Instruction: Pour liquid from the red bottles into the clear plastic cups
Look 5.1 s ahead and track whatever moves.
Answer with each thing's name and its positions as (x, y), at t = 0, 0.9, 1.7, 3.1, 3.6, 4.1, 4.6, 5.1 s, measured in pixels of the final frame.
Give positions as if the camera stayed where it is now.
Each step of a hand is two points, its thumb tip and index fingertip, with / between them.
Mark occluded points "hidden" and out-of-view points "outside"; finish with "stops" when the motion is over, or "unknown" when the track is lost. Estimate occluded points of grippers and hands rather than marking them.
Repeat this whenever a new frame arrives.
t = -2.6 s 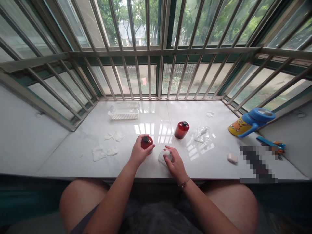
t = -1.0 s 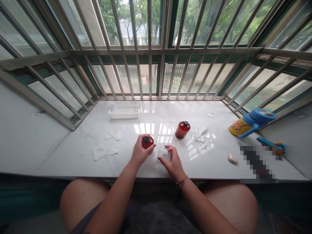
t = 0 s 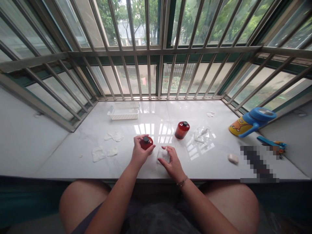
small black bottle cap: (146, 140) (146, 140) (146, 140) (145, 136) (116, 144) (113, 150) (110, 155) (111, 153)
white pump top: (165, 153) (165, 153) (165, 153) (165, 153) (168, 155) (143, 156) (123, 157) (123, 158)
left hand: (153, 145)/(144, 139) (154, 146)/(146, 137) (153, 145)/(145, 137) (147, 139)/(146, 134) (115, 147)/(116, 142) (105, 155)/(111, 151) (106, 157)/(110, 148) (108, 155)/(109, 146)
right hand: (159, 159)/(164, 149) (160, 159)/(163, 150) (160, 159)/(164, 149) (163, 156)/(164, 151) (168, 159)/(166, 150) (125, 169)/(123, 166) (125, 171)/(121, 164) (166, 167)/(162, 162)

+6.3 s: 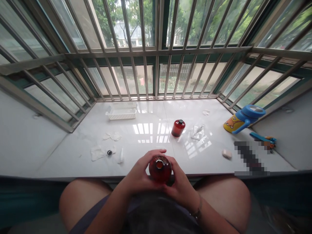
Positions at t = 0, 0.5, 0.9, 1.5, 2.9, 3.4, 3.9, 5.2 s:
red bottle: (160, 170) (182, 162) (182, 153) (177, 156) (178, 154) stops
clear square plastic container: (160, 155) (160, 155) (159, 155) (156, 162) (159, 167) stops
left hand: (166, 188)/(164, 156) (162, 164)/(156, 143) (162, 162)/(158, 148) (160, 169)/(154, 154) (165, 177)/(160, 156) stops
right hand: (159, 184)/(163, 158) (173, 168)/(184, 156) (173, 157)/(186, 148) (171, 162)/(180, 149) (178, 157)/(173, 150) (178, 156)/(173, 150) stops

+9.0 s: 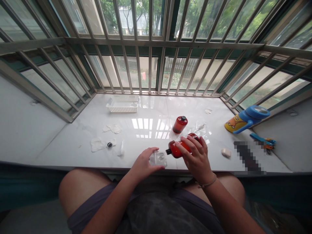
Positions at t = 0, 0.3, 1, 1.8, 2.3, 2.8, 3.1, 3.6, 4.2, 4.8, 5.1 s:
red bottle: (183, 146) (184, 146) (184, 144) (185, 143) (185, 142) (186, 141) (185, 141) (185, 140) (186, 139) stops
right hand: (185, 149)/(176, 143) (185, 149)/(176, 143) (185, 148)/(176, 142) (185, 146)/(176, 141) (185, 145)/(176, 141) (185, 145)/(176, 140) (186, 145)/(175, 140) (186, 143)/(174, 140) (185, 143)/(174, 140) stops

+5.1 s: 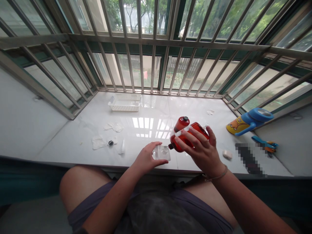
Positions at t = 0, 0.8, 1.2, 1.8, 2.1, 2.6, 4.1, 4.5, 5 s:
red bottle: (189, 138) (187, 137) (187, 137) (181, 143) (183, 145) (185, 145) stops
left hand: (166, 162)/(163, 145) (168, 162)/(164, 143) (169, 161)/(164, 143) (167, 161)/(162, 143) (162, 161)/(158, 145) (158, 159)/(155, 143) (143, 151)/(152, 150) (150, 151)/(154, 152) (153, 153)/(161, 149)
right hand: (185, 142)/(176, 139) (185, 141)/(175, 140) (185, 141)/(174, 139) (181, 146)/(178, 136) (177, 150)/(186, 139) (179, 149)/(189, 140) (184, 162)/(190, 152) (183, 164)/(188, 154) (175, 165)/(174, 157)

